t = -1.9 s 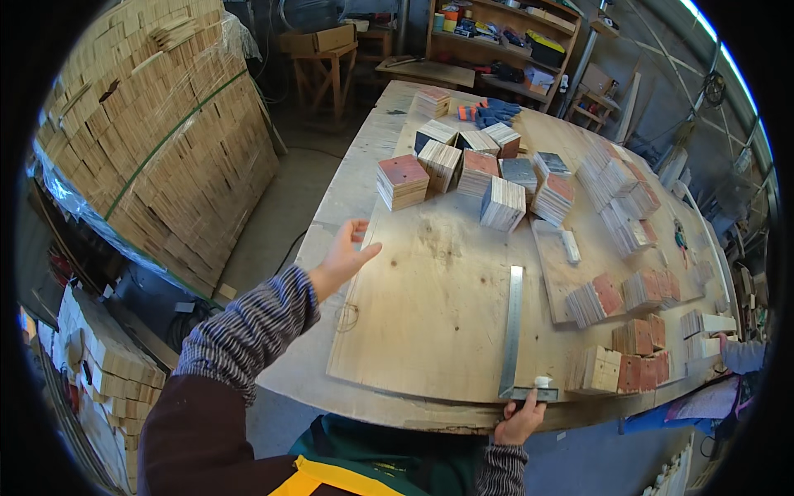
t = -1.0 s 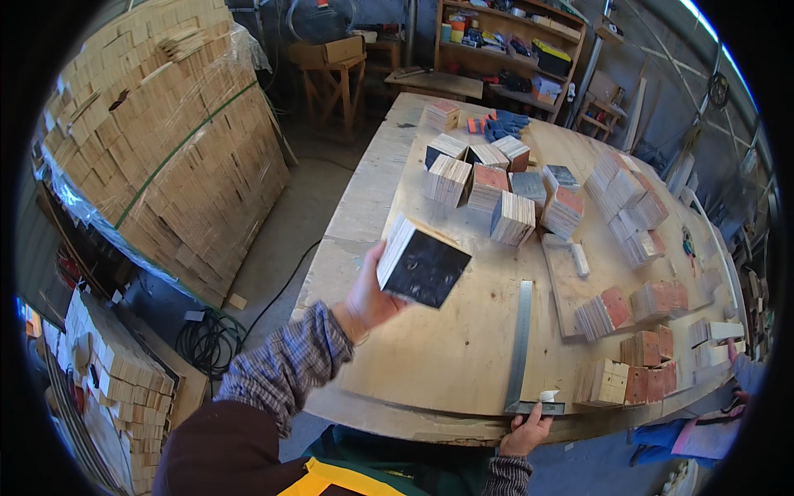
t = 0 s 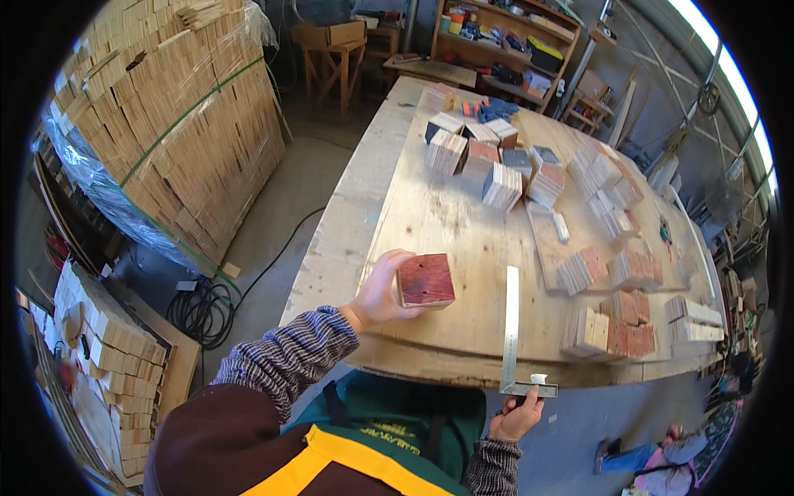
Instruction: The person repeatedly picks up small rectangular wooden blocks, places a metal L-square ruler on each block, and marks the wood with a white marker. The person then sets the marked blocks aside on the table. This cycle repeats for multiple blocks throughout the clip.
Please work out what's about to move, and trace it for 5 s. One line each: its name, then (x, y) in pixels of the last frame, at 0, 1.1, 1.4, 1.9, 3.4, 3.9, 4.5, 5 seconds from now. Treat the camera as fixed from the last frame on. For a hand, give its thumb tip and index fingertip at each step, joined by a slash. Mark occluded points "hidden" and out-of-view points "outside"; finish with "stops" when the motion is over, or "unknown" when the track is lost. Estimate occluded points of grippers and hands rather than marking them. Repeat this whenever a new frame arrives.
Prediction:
plywood block with maroon top: (426, 281) (383, 140) stops
plywood block with streaked red face: (444, 126) (444, 126) (452, 124) (421, 101) (416, 289) (443, 299) (439, 301) (448, 303)
metal L-square ruler: (510, 347) (520, 316) (518, 311) (517, 304) (513, 350) (515, 315) (470, 287) (452, 291)
left hand: (421, 309)/(412, 252) (397, 135)/(376, 111) (458, 133)/(438, 110) (410, 96)/(400, 92) (398, 321)/(401, 263) (433, 335)/(418, 279) (410, 341)/(401, 296) (434, 335)/(427, 278)
right hand: (538, 386)/(534, 382) (519, 360)/(537, 354) (525, 355)/(539, 346) (533, 341)/(540, 336) (540, 392)/(538, 385) (538, 366)/(532, 365) (503, 334)/(498, 333) (489, 334)/(487, 331)

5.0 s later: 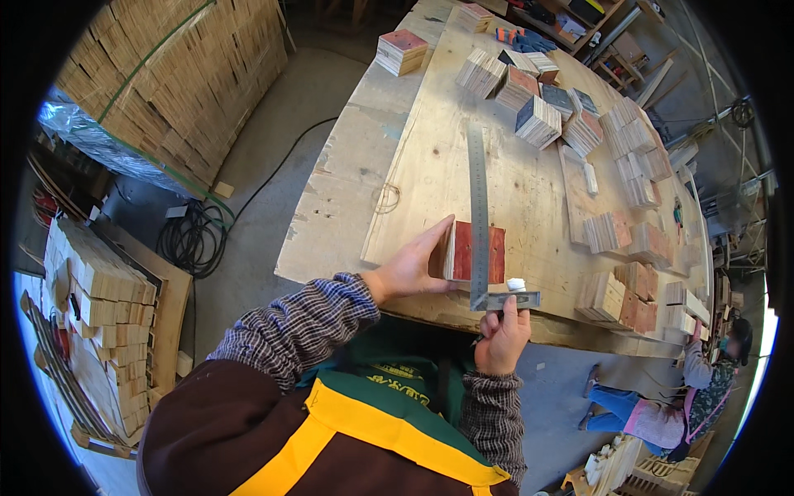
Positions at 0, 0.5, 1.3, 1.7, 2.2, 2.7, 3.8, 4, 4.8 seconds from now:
plywood block with streaked red face: (475, 254) (478, 254) (478, 256) (477, 255) (476, 256) (477, 292) (469, 269) (475, 258) (473, 241)
metal L-square ruler: (479, 238) (463, 234) (463, 234) (462, 234) (492, 238) (549, 276) (543, 287) (541, 288) (535, 285)
left hand: (454, 288)/(452, 219) (454, 259)/(457, 225) (453, 262)/(456, 230) (453, 261)/(455, 229) (451, 291)/(455, 220) (444, 317)/(464, 310) (433, 262)/(477, 227) (443, 242)/(473, 214) (462, 256)/(462, 184)
right hand: (515, 296)/(512, 291) (495, 286)/(502, 277) (492, 285)/(498, 279) (491, 284)/(499, 278) (515, 296)/(514, 291) (548, 334)/(541, 331) (543, 345)/(539, 340) stops

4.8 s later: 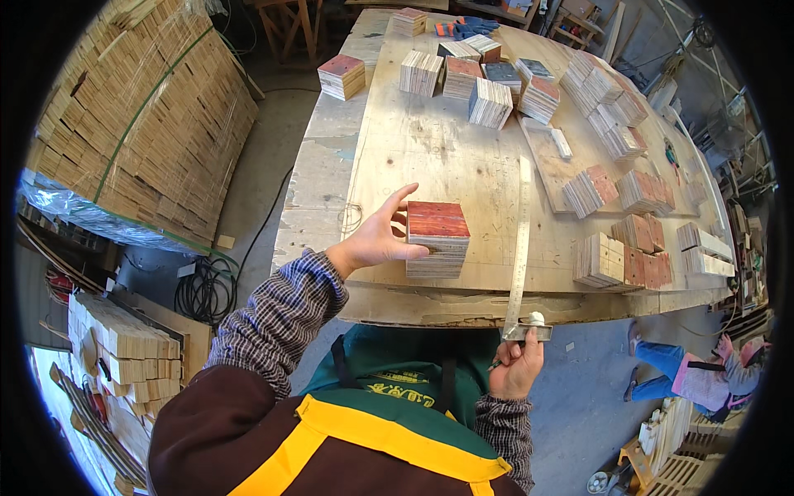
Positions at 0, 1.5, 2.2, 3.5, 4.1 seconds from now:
metal L-square ruler: (519, 267) (418, 250) (403, 244) stops
left hand: (426, 255)/(416, 186) (420, 279)/(424, 222) (419, 273)/(434, 211) (423, 272)/(433, 210) (426, 275)/(419, 220)
right hand: (536, 327)/(532, 321) (487, 259)/(489, 245) (475, 254)/(483, 233) stops

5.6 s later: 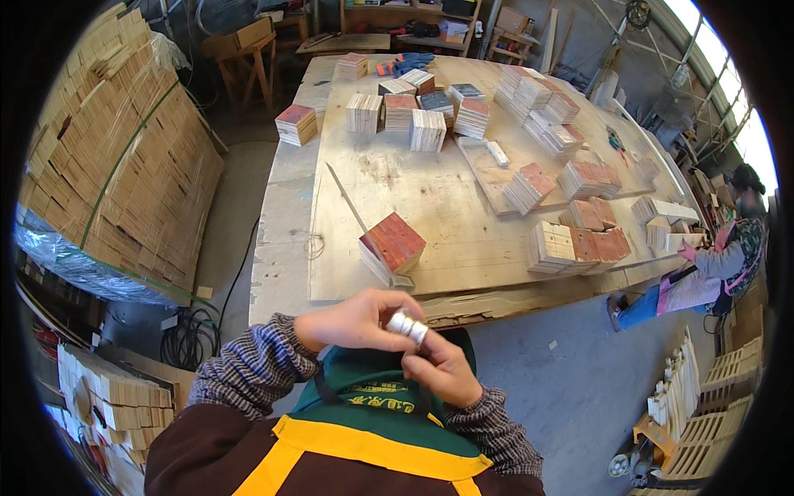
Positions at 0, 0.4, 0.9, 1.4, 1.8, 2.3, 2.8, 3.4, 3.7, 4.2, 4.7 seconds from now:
green pencil: hidden hidden hidden hidden (433, 303) (444, 286) stops
left hand: (411, 345)/(424, 322) (398, 366)/(393, 352) (386, 308)/(385, 286) (399, 287)/(360, 240) (394, 292)/(366, 241) (382, 274)/(375, 247) stops
right hand: (406, 359)/(398, 327) (394, 388)/(387, 354) (428, 308)/(435, 302) (430, 273)/(443, 268) (427, 273)/(444, 266) (424, 276)/(452, 262) stops

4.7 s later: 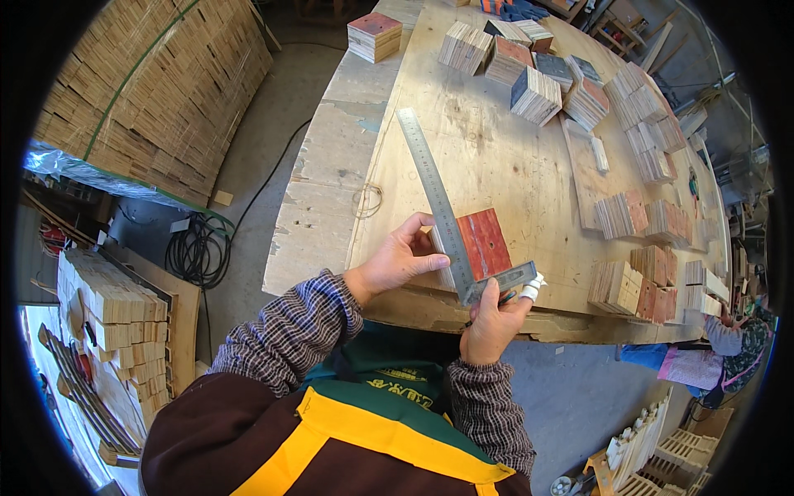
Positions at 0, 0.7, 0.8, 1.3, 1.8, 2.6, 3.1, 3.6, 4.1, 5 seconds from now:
green pencil: (506, 298) (505, 294) (504, 294) (504, 293) (504, 295) (555, 314) (507, 289) (504, 272) (500, 246) (491, 216)
right hand: (490, 282)/(523, 271) (489, 280)/(519, 270) (489, 279)/(518, 269) (489, 277)/(519, 268) (488, 280)/(514, 271) (598, 309)/(571, 298) (533, 279)/(515, 272) (518, 257)/(503, 256) (513, 224)/(496, 237) (504, 199)/(487, 209)

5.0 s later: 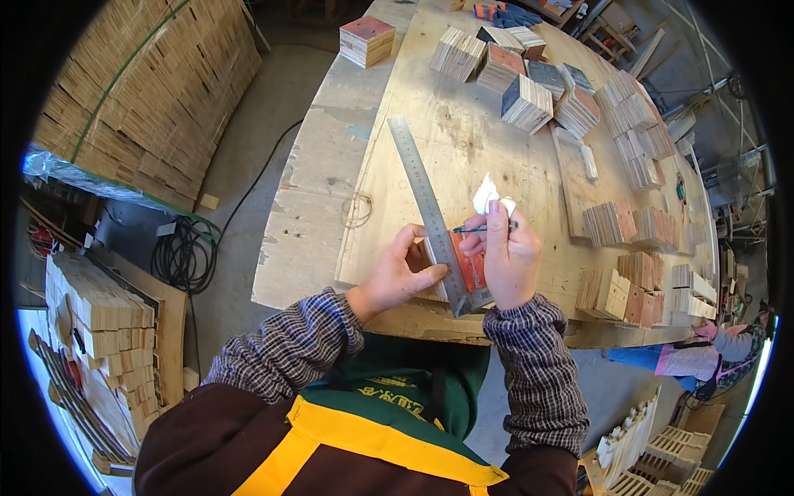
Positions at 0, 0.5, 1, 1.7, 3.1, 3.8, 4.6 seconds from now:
metal L-square ruler: (438, 236) (437, 237) (437, 237) (435, 250) stops
left hand: (446, 269)/(437, 239) (443, 269)/(435, 240) (441, 268)/(432, 240) (438, 284)/(425, 244) (452, 298)/(436, 247) (452, 294)/(440, 245) (448, 287)/(440, 237)
right hand: (497, 212)/(479, 221) (489, 207)/(476, 218) (500, 206)/(485, 207) (506, 285)/(523, 278) (500, 292)/(507, 281) stops

